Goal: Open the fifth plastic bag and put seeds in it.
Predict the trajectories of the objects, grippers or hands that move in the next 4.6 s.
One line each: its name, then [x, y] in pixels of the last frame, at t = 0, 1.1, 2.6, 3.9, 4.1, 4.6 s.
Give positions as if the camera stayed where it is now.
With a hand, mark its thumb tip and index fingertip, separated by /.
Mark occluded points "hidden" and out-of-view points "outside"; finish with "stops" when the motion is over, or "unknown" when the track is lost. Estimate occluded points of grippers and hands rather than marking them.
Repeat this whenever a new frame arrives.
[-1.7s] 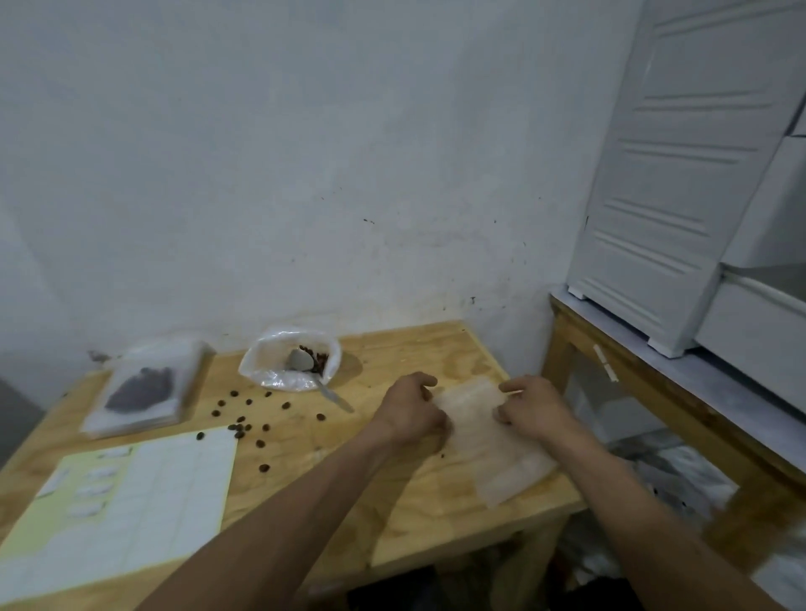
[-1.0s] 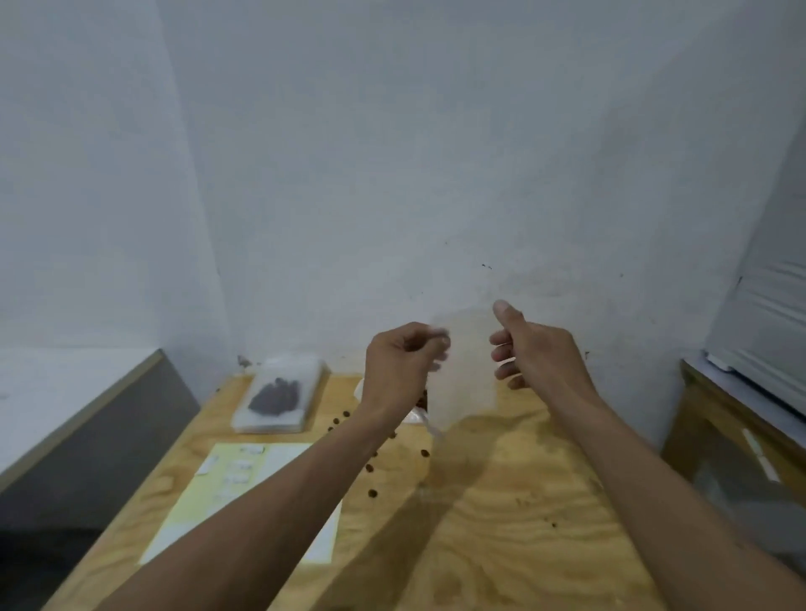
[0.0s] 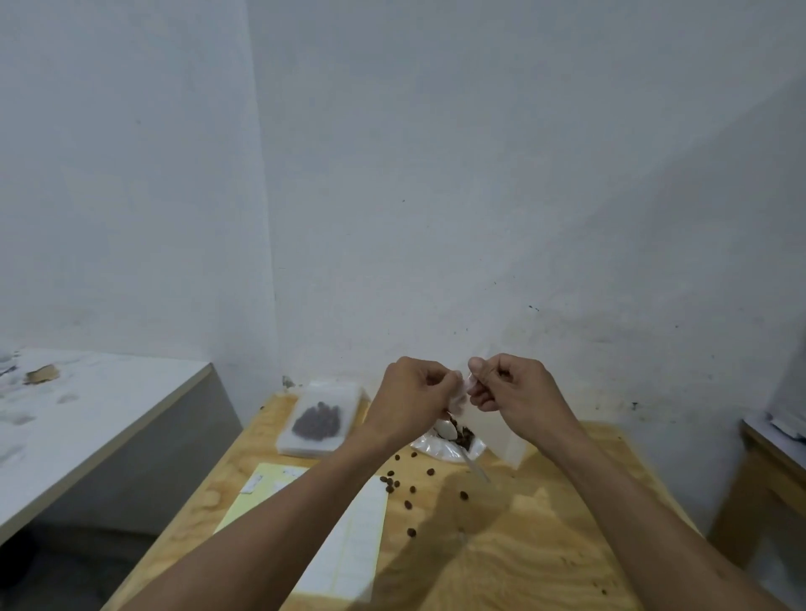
translucent plastic pouch: [491, 426] [458, 397] [437, 408] [400, 471] [407, 469] [430, 451]
metal spoon: [463, 452] [463, 452] [463, 452] [489, 424] [497, 430] [516, 441]
crumpled open plastic bag: [448, 441] [448, 441] [448, 441] [448, 441] [448, 441] [487, 418]
left hand: [455, 373]/[460, 398] [471, 435]/[456, 337] [451, 419]/[433, 368] [457, 437]/[432, 423] [462, 427]/[437, 421] [494, 419]/[470, 417]
right hand: [472, 359]/[472, 386] [480, 386]/[469, 394] [459, 393]/[455, 388] [506, 426]/[517, 439] [516, 440]/[527, 444] [540, 450]/[529, 475]

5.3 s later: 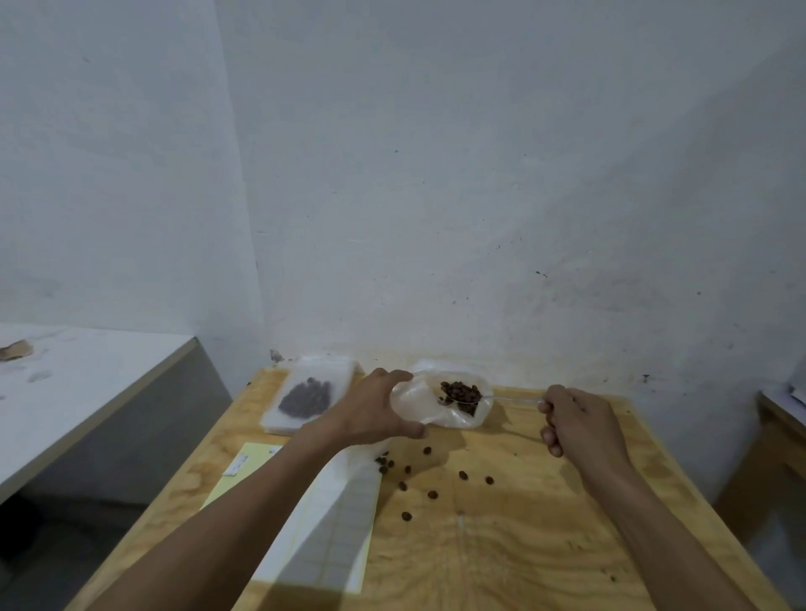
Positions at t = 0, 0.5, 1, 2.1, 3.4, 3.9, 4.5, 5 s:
translucent plastic pouch: [393, 422] [388, 424] [410, 443] [401, 435] [410, 436] [433, 423] [392, 426] [385, 433]
metal spoon: [504, 399] [490, 376] [500, 406] [516, 417] [497, 400] [518, 410] [509, 409] [494, 388]
crumpled open plastic bag: [456, 394] [456, 394] [456, 394] [456, 394] [456, 394] [495, 377] [458, 381] [437, 383]
left hand: [427, 431]/[412, 372] [427, 428]/[409, 371] [459, 432]/[442, 384] [451, 426]/[426, 375] [461, 423]/[440, 383] [490, 391]/[472, 382] [447, 400]/[418, 374] [434, 431]/[415, 377]
right hand: [552, 392]/[543, 418] [518, 364]/[528, 389] [519, 392]/[528, 412] [557, 420]/[564, 444] [522, 385]/[523, 410] [543, 409]/[527, 434] [545, 418]/[542, 440] [533, 379]/[552, 398]

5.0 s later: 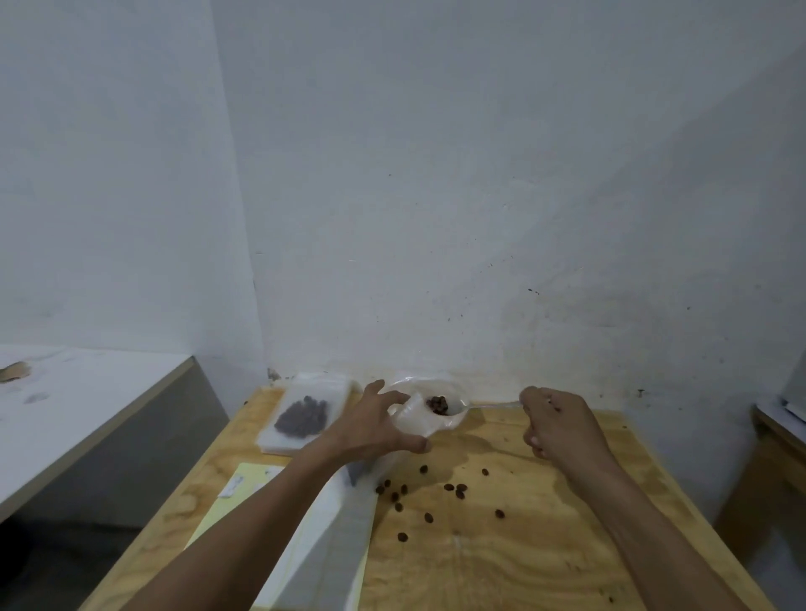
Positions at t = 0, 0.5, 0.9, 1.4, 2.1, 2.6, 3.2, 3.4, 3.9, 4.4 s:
translucent plastic pouch: [380, 451] [374, 450] [375, 449] [389, 436] [387, 440] [408, 425] [453, 417] [447, 412] [459, 410] [463, 455]
metal spoon: [486, 404] [460, 403] [461, 403] [480, 418] [494, 399] [500, 362] [536, 465] [531, 468] [522, 477] [522, 477]
crumpled open plastic bag: [431, 403] [431, 403] [431, 403] [454, 390] [438, 400] stops
left hand: [429, 448]/[411, 394] [424, 439]/[404, 403] [424, 426]/[409, 411] [438, 415]/[425, 406] [429, 443]/[410, 391] [440, 388]/[432, 385] [444, 358]/[470, 383] [426, 356]/[465, 379] [430, 362]/[435, 376] [436, 388]/[440, 399]
right hand: [526, 395]/[545, 414] [465, 399]/[484, 429] [472, 426]/[476, 431] [498, 410]/[492, 423] [532, 391]/[545, 404] [544, 367]/[529, 373] [541, 530]/[547, 517] [528, 509]/[535, 493] [472, 440]/[474, 426] [464, 394]/[469, 399]

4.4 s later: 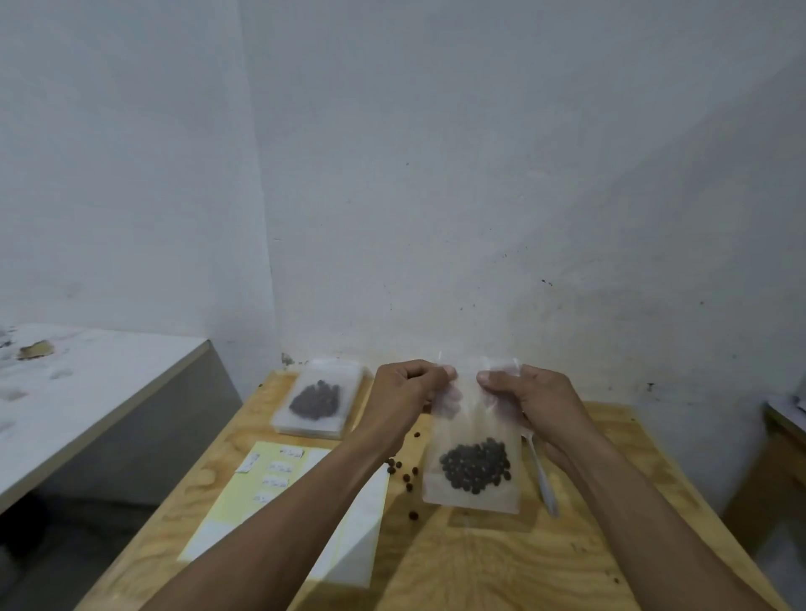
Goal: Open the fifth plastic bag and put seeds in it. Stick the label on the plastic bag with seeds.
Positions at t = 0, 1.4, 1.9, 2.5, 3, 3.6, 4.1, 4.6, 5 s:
translucent plastic pouch: [475, 437] [409, 411] [227, 370] [216, 393] [300, 405] [355, 395] [393, 411] [462, 373] [567, 411]
small white label: [292, 451] hidden hidden [279, 431] [291, 369] [347, 359] [393, 370] [460, 345] [563, 381]
left hand: [450, 372]/[454, 383] [389, 349]/[393, 359] [194, 338]/[213, 343] [178, 353]/[202, 357] [267, 345]/[289, 350] [347, 361]/[349, 357] [382, 374]/[383, 371] [454, 376]/[436, 370] [556, 415]/[535, 407]
right hand: [477, 379]/[482, 384] [435, 367]/[433, 367] [318, 446]/[320, 470] [307, 431]/[301, 449] [304, 365]/[308, 363] [355, 356]/[369, 355] [403, 363]/[403, 386] [462, 381]/[468, 386] [579, 411]/[600, 400]

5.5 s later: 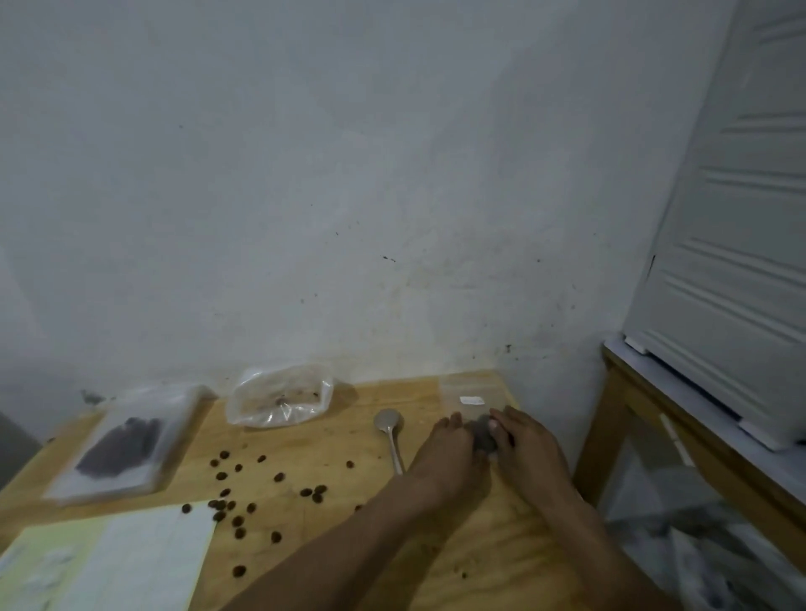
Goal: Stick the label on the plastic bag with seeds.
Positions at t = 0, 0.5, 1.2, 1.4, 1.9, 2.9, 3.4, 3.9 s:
translucent pouch of seeds: [130, 440] [130, 440] [130, 440] [132, 432] [10, 438] outside [89, 428] [144, 428]
small white label: [472, 399] [470, 400] [437, 410] stops
small white label: [8, 559] [8, 559] [8, 559] [8, 559] [8, 559] outside [69, 389] [109, 391]
left hand: [473, 445]/[479, 441] [472, 441]/[464, 414] [104, 415]/[91, 422] [102, 449]/[95, 466] outside outside [61, 387]/[74, 386] [105, 381]/[123, 391]
right hand: [494, 424]/[492, 415] [500, 423]/[501, 403] [176, 421]/[180, 433] [147, 439]/[158, 471] [71, 444]/[62, 448] outside [90, 376]/[97, 375] [123, 372]/[133, 384]

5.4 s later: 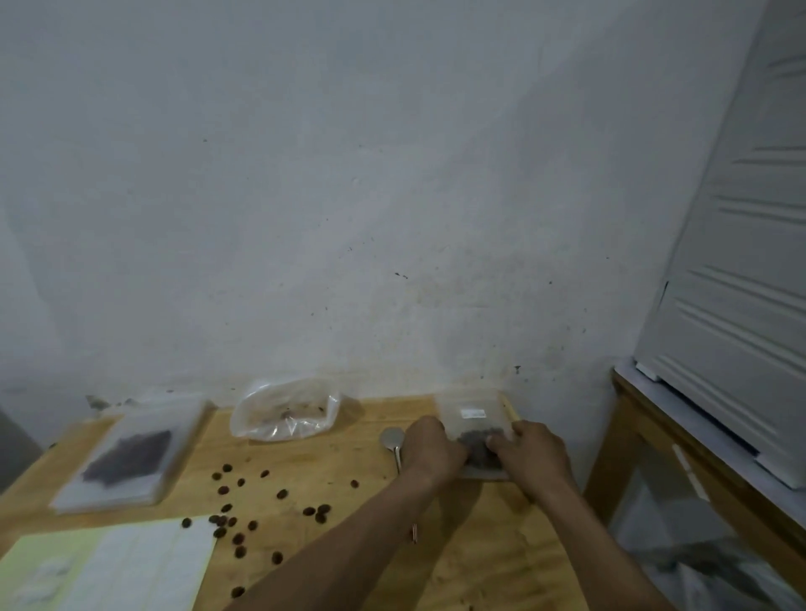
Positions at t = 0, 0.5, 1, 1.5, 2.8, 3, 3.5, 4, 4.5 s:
translucent pouch of seeds: [135, 451] [135, 451] [135, 451] [125, 412] outside outside [59, 493] [95, 471] [153, 461]
small white label: [472, 413] [465, 413] [444, 423] stops
small white label: [53, 568] [53, 568] [53, 568] [53, 568] [53, 568] [51, 540] [50, 440] [88, 425] [142, 415]
left hand: [462, 448]/[453, 453] [432, 414]/[417, 396] [140, 431]/[127, 434] [76, 452]/[54, 452] outside outside outside/[17, 449] [38, 436]/[60, 435] [98, 419]/[115, 446]
right hand: [490, 435]/[507, 451] [466, 416]/[485, 404] [184, 452]/[181, 464] [146, 442]/[154, 442] [83, 550]/[58, 576] [70, 532]/[57, 563] [41, 441]/[41, 438] [65, 419]/[134, 393] [131, 404]/[135, 415]

